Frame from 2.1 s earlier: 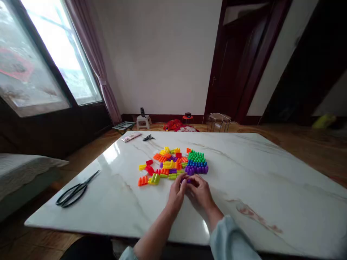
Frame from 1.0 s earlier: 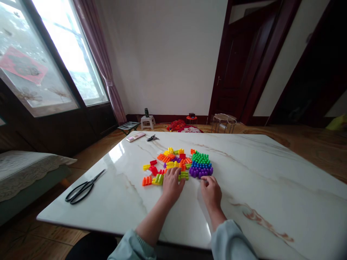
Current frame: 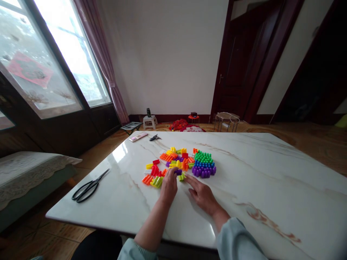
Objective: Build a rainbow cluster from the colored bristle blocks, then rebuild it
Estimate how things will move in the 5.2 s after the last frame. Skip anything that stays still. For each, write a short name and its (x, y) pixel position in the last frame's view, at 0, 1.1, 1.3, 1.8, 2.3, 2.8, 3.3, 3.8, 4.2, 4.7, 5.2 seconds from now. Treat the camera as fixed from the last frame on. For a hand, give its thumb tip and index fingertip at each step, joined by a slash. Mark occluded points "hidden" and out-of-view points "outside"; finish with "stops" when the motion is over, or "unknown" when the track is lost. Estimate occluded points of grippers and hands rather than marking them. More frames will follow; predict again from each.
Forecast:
purple bristle block: (178, 172) (190, 184) stops
purple bristle block: (168, 165) (171, 167) (171, 168) (185, 210) stops
purple bristle block: (181, 159) (181, 159) (181, 159) (181, 159) (181, 159) (181, 159) (180, 159) (180, 155) (184, 189) (183, 182) (183, 180)
left hand: (175, 175)/(178, 169) (167, 164)/(168, 162) (171, 170)/(173, 167) (179, 159)/(181, 153) (175, 159)/(183, 157) (177, 162)/(184, 159) (178, 163)/(182, 159) (179, 160)/(183, 154) (180, 195)/(188, 187) (184, 187)/(185, 180) (183, 184)/(183, 178)
right hand: (192, 190)/(184, 178) (192, 184)/(189, 181) (192, 184)/(189, 181) (193, 183)/(190, 182) (193, 184)/(190, 182) (192, 184)/(190, 181) (193, 183)/(190, 181) (193, 183)/(190, 180) (194, 183)/(192, 182) stops

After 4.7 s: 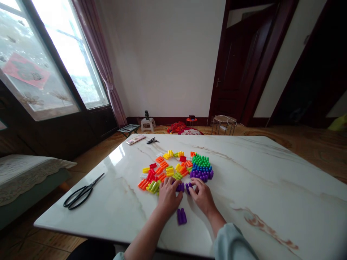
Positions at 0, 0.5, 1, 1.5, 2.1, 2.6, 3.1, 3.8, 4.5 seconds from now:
purple bristle block: (189, 187) (188, 188) (215, 185) (213, 177) (209, 177) hidden hidden hidden hidden
purple bristle block: (181, 187) (180, 185) (181, 186) (181, 185) (182, 186) (187, 187) (192, 193) (196, 193) (207, 182)
left hand: (181, 192)/(182, 184) (180, 189)/(180, 182) (179, 190)/(180, 184) (179, 189)/(180, 184) (179, 192)/(181, 186) (181, 193)/(185, 188) (181, 193)/(185, 191) (181, 193)/(185, 191) (182, 191)/(184, 186)
right hand: (191, 187)/(190, 186) (191, 189)/(189, 187) (216, 185)/(216, 183) (213, 180)/(213, 176) (215, 185)/(211, 183) (188, 190)/(188, 182) (195, 196)/(193, 189) (197, 196)/(197, 193) (210, 189)/(209, 190)

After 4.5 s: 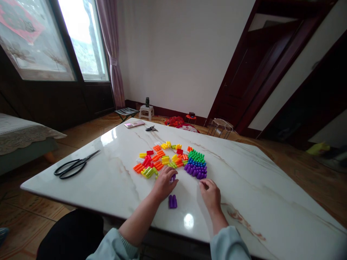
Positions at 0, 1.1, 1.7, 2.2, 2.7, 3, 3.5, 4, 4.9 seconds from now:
purple bristle block: (172, 201) (172, 201) (172, 201) (172, 201) (172, 201) (173, 203) (182, 181) (183, 185) (193, 179)
purple bristle block: (173, 178) (182, 179) (190, 177) (187, 176) (188, 171) hidden hidden hidden hidden
left hand: (177, 180)/(179, 176) (180, 180)/(182, 177) (176, 178)/(180, 169) (177, 176)/(179, 175) (176, 176)/(179, 174) (175, 176)/(179, 174) (180, 181)/(181, 178) (182, 186)/(182, 186) (181, 183)/(181, 184)
right hand: (202, 183)/(200, 184) (187, 177)/(185, 183) (193, 178)/(195, 177) (186, 182)/(183, 181) (184, 182)/(181, 176) (171, 217)/(167, 202) (187, 179)/(185, 178) (183, 186)/(182, 185) (194, 186)/(192, 184)

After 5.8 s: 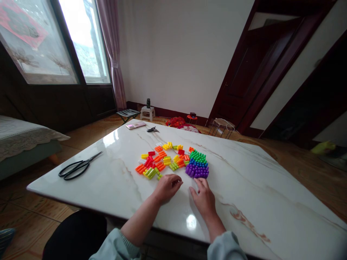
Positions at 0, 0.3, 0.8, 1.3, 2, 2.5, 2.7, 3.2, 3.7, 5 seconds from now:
left hand: (181, 183)/(182, 185) (180, 183)/(181, 186) (182, 167)/(189, 160) (177, 163)/(177, 162) (179, 158)/(186, 155) (178, 164)/(190, 166) (177, 165)/(187, 167) (185, 149)/(194, 144) (190, 151)/(200, 145) (191, 188)/(186, 166)
right hand: (193, 187)/(194, 179) (182, 184)/(181, 185) (182, 185)/(179, 183) (182, 186)/(178, 184) (182, 186)/(178, 183) (182, 186)/(178, 183) (182, 185)/(178, 183) (182, 187)/(179, 184) (182, 189)/(178, 183) (207, 187)/(213, 178)

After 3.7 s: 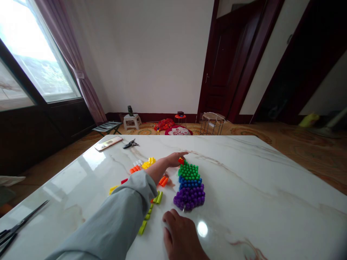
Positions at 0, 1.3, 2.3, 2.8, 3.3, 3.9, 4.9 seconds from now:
left hand: (178, 163)/(189, 153) (184, 226)/(172, 193) (189, 197)/(175, 177) (180, 222)/(173, 197) (178, 220)/(182, 209) (180, 221)/(182, 206) (182, 222)/(186, 208)
right hand: (171, 232)/(164, 224) (205, 221)/(211, 203) (195, 208)/(205, 193) (190, 210)/(207, 199) (190, 211)/(206, 200) (189, 210)/(206, 200) (187, 218)/(181, 208)

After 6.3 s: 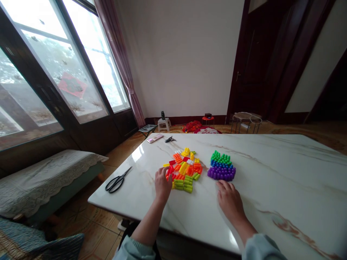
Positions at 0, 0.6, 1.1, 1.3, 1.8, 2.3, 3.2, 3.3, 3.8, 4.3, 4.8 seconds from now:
red bristle block: (168, 174) (191, 175) (214, 190) (216, 189) (214, 187) (206, 185) hidden hidden hidden hidden hidden
lime green bristle block: (188, 188) (188, 188) (188, 188) (188, 188) hidden hidden (202, 191) (200, 189) (202, 186) (204, 186) (209, 187)
left hand: (170, 175)/(171, 169) (193, 176)/(195, 173) (209, 192)/(211, 183) (209, 190)/(211, 188) (202, 183)/(205, 183) (193, 180)/(197, 178) (196, 195)/(205, 187) (196, 193)/(203, 186) (195, 187)/(199, 184) (191, 184)/(191, 179) (195, 190)/(196, 180)
right hand: (221, 190)/(216, 184) (221, 190)/(216, 184) (213, 191)/(213, 190) (214, 190)/(214, 188) (213, 187)/(212, 186) (203, 186)/(201, 184) (205, 193)/(200, 188) (204, 193)/(200, 187) (201, 190)/(201, 181) (204, 188)/(205, 183) (208, 188)/(210, 183)

